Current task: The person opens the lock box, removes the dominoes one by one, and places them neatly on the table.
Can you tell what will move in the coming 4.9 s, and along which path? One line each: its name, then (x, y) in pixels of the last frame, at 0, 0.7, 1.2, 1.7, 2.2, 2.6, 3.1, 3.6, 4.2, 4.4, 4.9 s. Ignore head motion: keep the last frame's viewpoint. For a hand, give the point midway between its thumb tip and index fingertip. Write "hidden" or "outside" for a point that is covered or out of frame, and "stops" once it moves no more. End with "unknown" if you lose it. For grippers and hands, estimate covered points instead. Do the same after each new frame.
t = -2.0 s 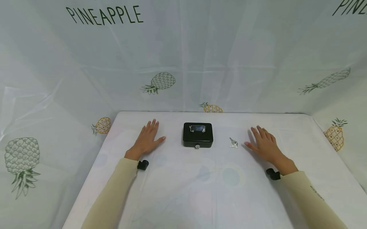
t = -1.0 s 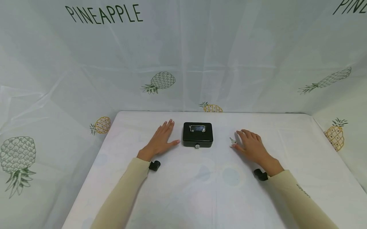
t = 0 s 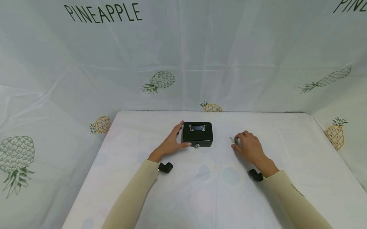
small silver keys on a ring: (233, 141) (234, 141) (232, 142) (230, 142) (222, 145) (213, 148) (203, 149) (200, 147) (199, 146) hidden hidden
right hand: (238, 145) (237, 143) (236, 144) (234, 145) (227, 147) (217, 151) (208, 152) (205, 151) (203, 149) (202, 146) (201, 146)

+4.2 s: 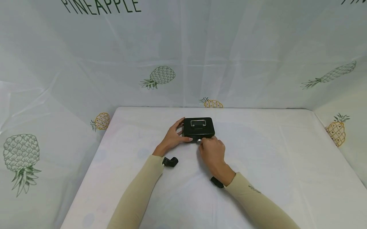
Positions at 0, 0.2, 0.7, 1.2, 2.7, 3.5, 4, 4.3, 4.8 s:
right hand: (204, 146) (202, 143) (201, 143) (201, 142) (201, 149) (208, 146) (216, 133) (213, 132) (210, 131)

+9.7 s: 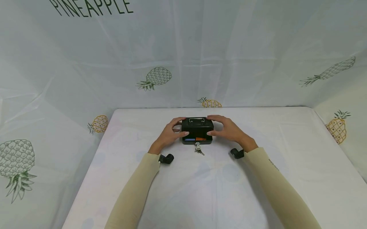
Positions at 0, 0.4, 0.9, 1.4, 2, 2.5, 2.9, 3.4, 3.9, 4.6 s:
left hand: (188, 126) (187, 125) (186, 124) (187, 123) (186, 119) (184, 117) (182, 115) (182, 116) (185, 119) (187, 128)
right hand: (208, 126) (209, 125) (209, 125) (209, 123) (211, 119) (213, 116) (213, 115) (210, 115) (208, 117) (211, 119)

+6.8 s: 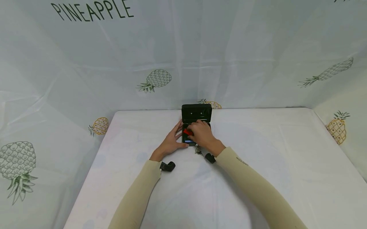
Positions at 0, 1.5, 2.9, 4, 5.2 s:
red domino: (188, 132) (197, 129) (223, 126) (222, 125) hidden
right hand: (188, 134) (199, 131) (227, 128) (226, 126) (204, 135)

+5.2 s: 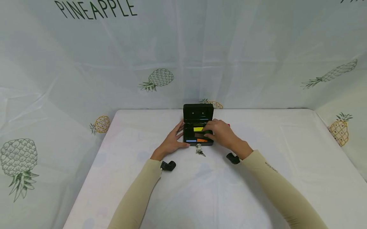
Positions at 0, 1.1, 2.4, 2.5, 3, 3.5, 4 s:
blue domino: (192, 141) (192, 141) (190, 139) (190, 138) (191, 135) (204, 130) (216, 130)
right hand: (205, 135) (193, 140) (191, 140) (191, 140) (192, 137) (205, 133) (218, 132)

